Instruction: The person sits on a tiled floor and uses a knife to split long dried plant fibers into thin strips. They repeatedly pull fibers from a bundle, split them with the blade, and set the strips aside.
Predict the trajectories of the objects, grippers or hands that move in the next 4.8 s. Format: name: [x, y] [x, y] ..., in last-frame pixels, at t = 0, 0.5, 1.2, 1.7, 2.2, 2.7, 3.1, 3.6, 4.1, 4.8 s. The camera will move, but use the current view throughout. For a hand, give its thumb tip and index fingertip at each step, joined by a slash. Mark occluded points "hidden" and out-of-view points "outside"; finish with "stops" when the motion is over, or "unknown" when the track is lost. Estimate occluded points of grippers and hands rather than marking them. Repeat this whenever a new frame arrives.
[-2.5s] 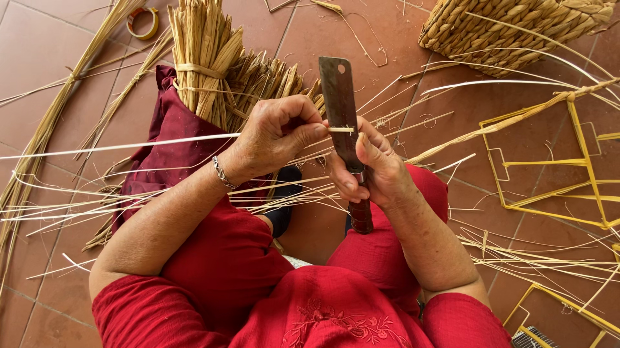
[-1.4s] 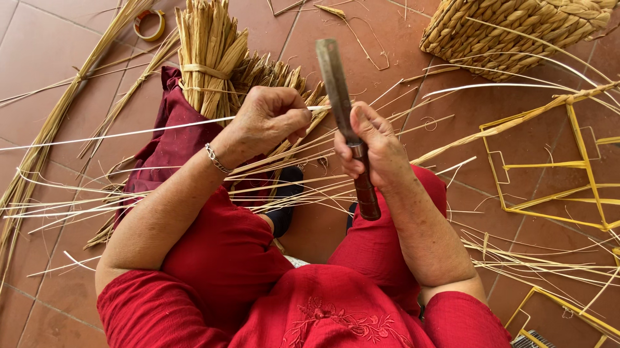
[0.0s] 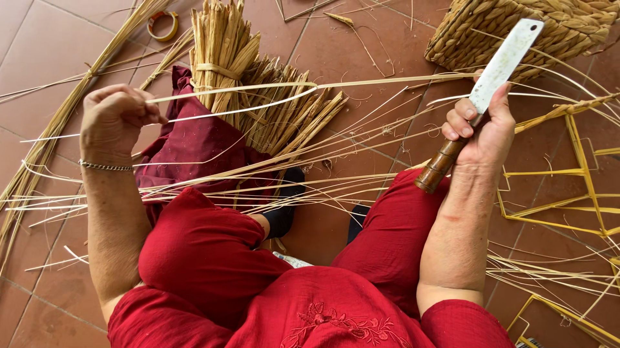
knife with wooden handle: [480, 104] [371, 109] [336, 112] [374, 98] [460, 99] [490, 97] [343, 112] [325, 106] [318, 106] [392, 93]
long pale fiber strip: [318, 86] [360, 67] [327, 67] [325, 56] [323, 63] [318, 86] [329, 88] [326, 84] [316, 80] [310, 86]
left hand: [137, 98]/[141, 107] [198, 58]/[196, 78] [329, 83]/[316, 51] [230, 37]/[250, 48] [133, 58]/[148, 61] [114, 81]/[129, 78] [126, 32]/[142, 25] [284, 77]/[263, 27] [286, 60]/[301, 68] [192, 83]/[211, 90]
right hand: [514, 83]/[479, 80] [393, 87]/[356, 82] [345, 84]/[325, 77] [395, 68]/[364, 72] [493, 76]/[461, 67] [528, 84]/[501, 63] [358, 83]/[332, 89] [332, 81]/[312, 91] [327, 83]/[312, 96] [412, 66]/[381, 70]

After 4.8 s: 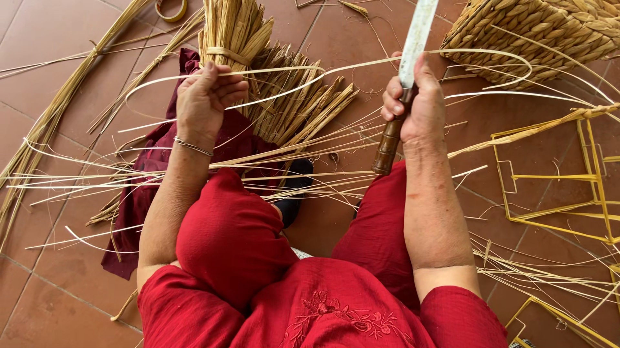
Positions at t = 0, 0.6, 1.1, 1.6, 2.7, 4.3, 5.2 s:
knife with wooden handle: [407, 82] [460, 80] [363, 87] [331, 85] [341, 77] [327, 76] [517, 165]
long pale fiber strip: [325, 72] [317, 81] [353, 58] [327, 51] [305, 58] [323, 44] [281, 115]
left hand: [206, 62]/[224, 71] [150, 91]/[166, 96] [172, 14]/[198, 22] [319, 47]/[312, 18] [217, 47]/[232, 51] outside outside
right hand: [429, 55]/[397, 59] [491, 61]/[459, 60] [381, 58]/[355, 64] [333, 56]/[318, 58] [351, 44]/[330, 51] [337, 43]/[310, 52] [541, 192]/[464, 142]

